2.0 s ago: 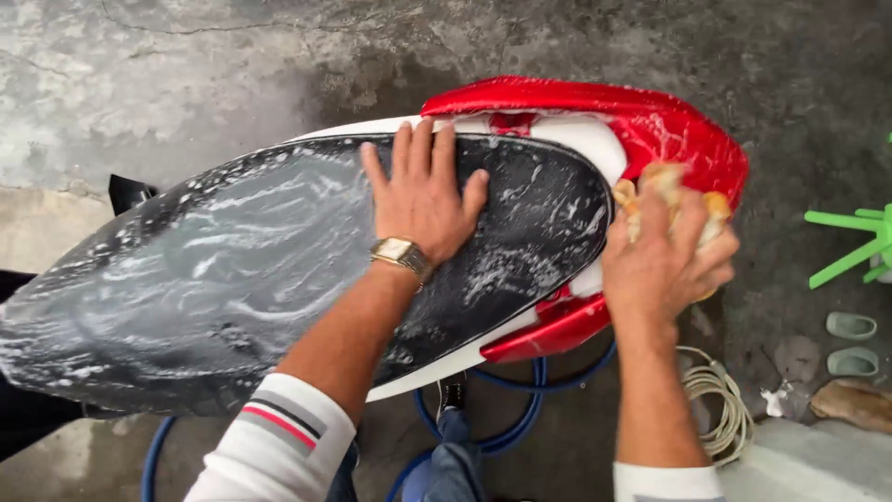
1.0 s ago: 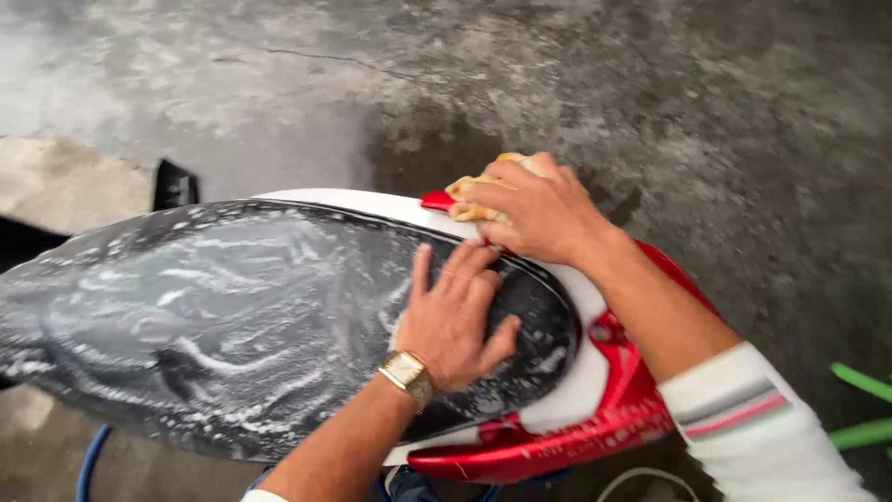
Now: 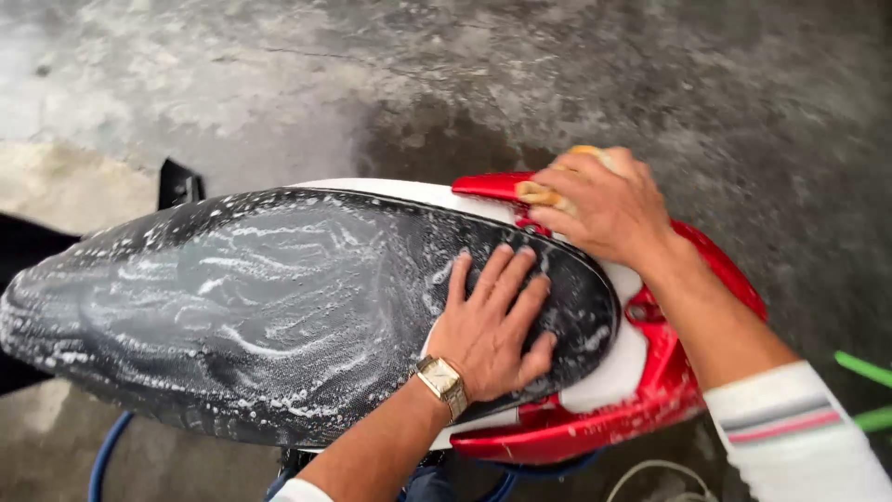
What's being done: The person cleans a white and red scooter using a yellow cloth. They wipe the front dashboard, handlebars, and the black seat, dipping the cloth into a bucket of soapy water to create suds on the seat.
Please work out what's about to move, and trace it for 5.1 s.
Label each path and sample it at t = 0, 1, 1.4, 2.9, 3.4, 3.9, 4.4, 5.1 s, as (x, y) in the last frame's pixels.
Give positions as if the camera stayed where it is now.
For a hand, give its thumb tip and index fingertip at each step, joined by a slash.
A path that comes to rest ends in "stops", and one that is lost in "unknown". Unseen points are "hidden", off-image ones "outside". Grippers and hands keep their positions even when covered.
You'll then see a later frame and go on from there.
yellow cloth: (569, 184) (647, 359) (463, 201) (329, 202) (663, 218) (560, 360) (347, 200) (610, 277)
left hand: (550, 339)/(548, 278) (526, 339)/(520, 286) (522, 331)/(496, 295) (332, 302)/(288, 256) (323, 306)/(277, 257) (391, 321)/(352, 265) (375, 303)/(325, 250) (369, 298)/(328, 248)
right hand: (530, 209)/(534, 178) (602, 352)/(631, 337) (425, 227)/(427, 202) (290, 230)/(294, 213) (606, 216)/(626, 197) (524, 342)/(551, 342) (300, 223)/(310, 203) (566, 273)/(592, 251)

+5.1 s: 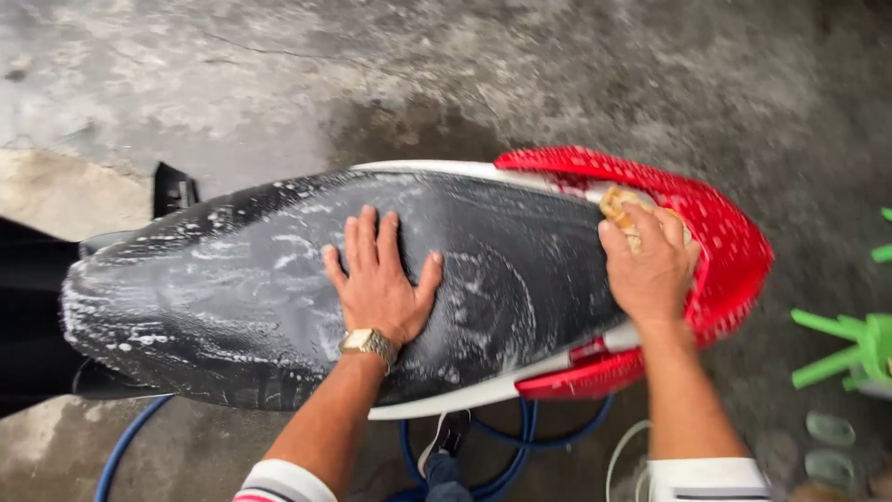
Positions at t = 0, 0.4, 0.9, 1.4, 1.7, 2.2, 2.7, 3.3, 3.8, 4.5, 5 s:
yellow cloth: (641, 226) (534, 299) (528, 148) (695, 177) (747, 268) (567, 220) (554, 149) (697, 293) (414, 234) (622, 224) (380, 234)
left hand: (436, 257)/(392, 216) (432, 257)/(395, 220) (488, 196)/(417, 168) (483, 204)/(423, 172) (480, 195)/(418, 166) (500, 251)/(468, 207) (497, 251)/(453, 212) (497, 245)/(459, 205) (377, 272)/(352, 231) (381, 273)/(346, 229) (341, 268)/(327, 241)
right hand: (602, 227)/(624, 206) (498, 304)/(516, 283) (489, 170)/(488, 154) (654, 183)/(663, 159) (712, 257)/(744, 247) (519, 212)/(537, 195) (515, 164)/(516, 151) (660, 284)/(680, 274) (362, 247)/(371, 229) (589, 227)/(609, 210) (340, 242)/(343, 221)

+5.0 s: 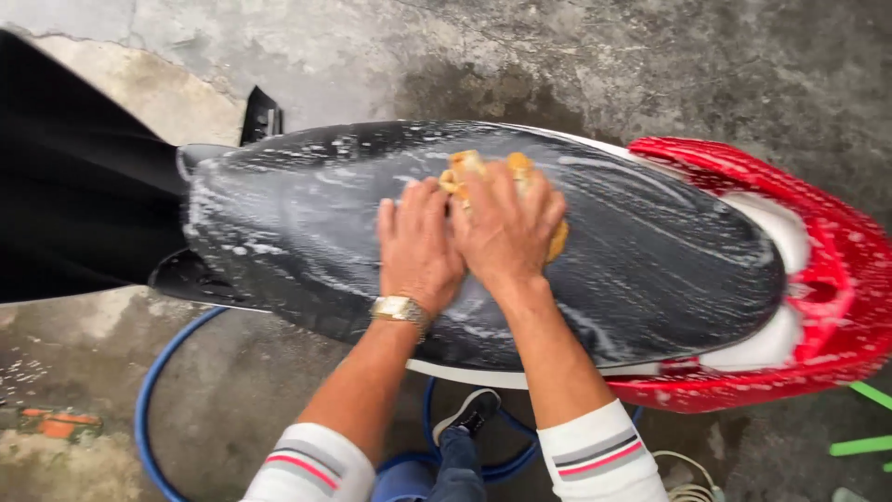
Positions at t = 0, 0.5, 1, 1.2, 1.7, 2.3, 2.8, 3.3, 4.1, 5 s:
yellow cloth: (502, 198) (788, 259) (551, 221) (374, 190) (562, 229) (643, 317) (267, 264) (399, 327) (622, 194) (390, 261)
left hand: (451, 224)/(445, 194) (457, 223)/(449, 196) (404, 226)/(401, 186) (299, 223)/(280, 178) (398, 240)/(337, 211) (391, 245)/(335, 223) (191, 297)/(178, 272) (329, 267)/(291, 241) (354, 226)/(280, 225) (468, 269)/(421, 215)
right hand: (458, 198)/(469, 177) (747, 252)/(763, 238) (509, 207)/(525, 188) (331, 186)/(342, 170) (518, 234)/(528, 207) (605, 317)/(626, 298) (215, 275)/(211, 253) (358, 364)/(351, 356) (580, 197)/(591, 168) (510, 301)/(513, 211)

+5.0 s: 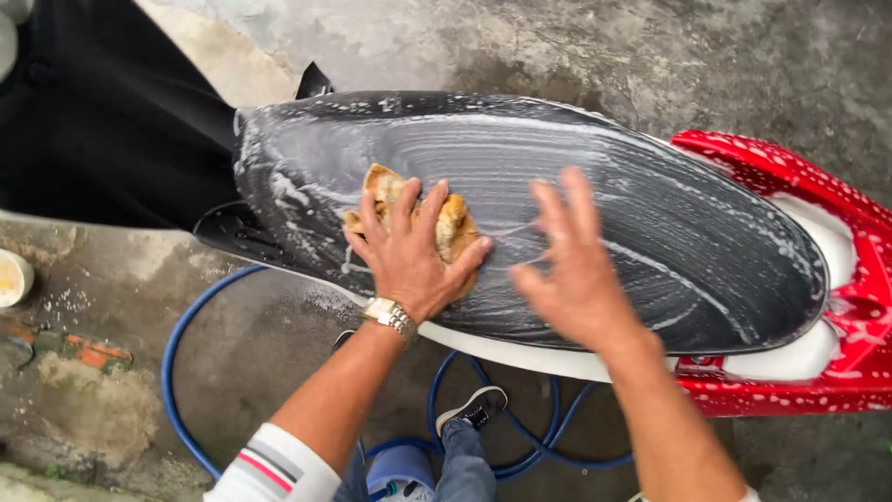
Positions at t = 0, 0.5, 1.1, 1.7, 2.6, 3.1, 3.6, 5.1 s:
yellow cloth: (410, 226) (456, 248) (493, 153) (497, 274) (492, 263) (494, 192) (497, 154) (510, 229)
left hand: (484, 244)/(445, 185) (507, 267)/(506, 238) (549, 154)/(531, 133) (543, 293)/(540, 264) (543, 264)/(536, 246) (549, 198)/(531, 170) (548, 156)/(534, 134) (561, 239)/(552, 211)
right hand: (521, 277)/(534, 186) (604, 218)/(659, 178) (593, 228)/(649, 189) (597, 227)/(654, 187) (600, 224)/(644, 192) (601, 227)/(650, 191) (600, 224)/(649, 190) (599, 226)/(656, 188)

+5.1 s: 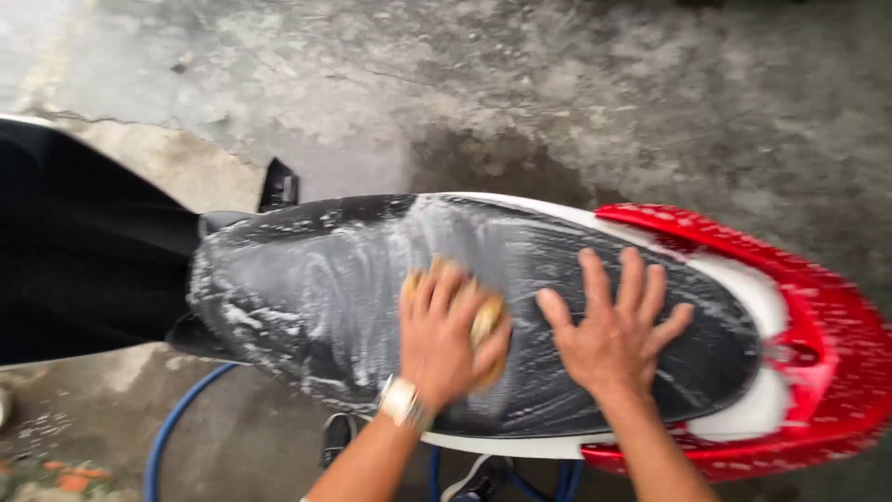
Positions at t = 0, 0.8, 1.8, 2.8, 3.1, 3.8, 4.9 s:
yellow cloth: (457, 318) (458, 330) (459, 258) (464, 335) (474, 272) (477, 286) (323, 260)
left hand: (507, 320)/(493, 296) (508, 338)/(496, 310) (505, 259)/(486, 235) (513, 351)/(506, 316) (522, 277)/(500, 239) (524, 280)/(499, 251) (368, 253)/(350, 235)
right hand: (545, 298)/(590, 255) (546, 297)/(587, 256) (547, 299)/(586, 263) (566, 292)/(585, 257) (567, 292)/(586, 257) (569, 290)/(585, 257) (588, 294)/(605, 265)

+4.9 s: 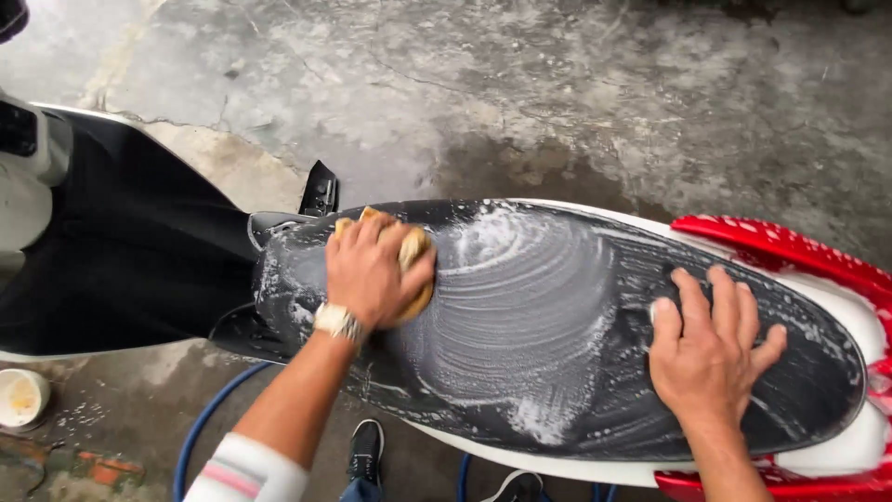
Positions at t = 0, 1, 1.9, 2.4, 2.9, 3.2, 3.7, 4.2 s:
yellow cloth: (385, 259) (461, 241) (543, 263) (667, 309) (740, 332) (761, 366) (757, 364) (746, 309)
left hand: (431, 254)/(412, 235) (501, 258)/(488, 234) (599, 286)/(575, 246) (733, 330)/(710, 294) (800, 350)/(781, 310) (824, 393)/(795, 348) (821, 373)/(791, 335) (800, 306)/(776, 274)
right hand: (661, 307)/(679, 278) (672, 305)/(683, 278) (667, 302)/(696, 274) (714, 317)/(709, 280) (814, 300)/(842, 260) (820, 290)/(838, 250) (826, 300)/(863, 261) (826, 301)/(861, 262)

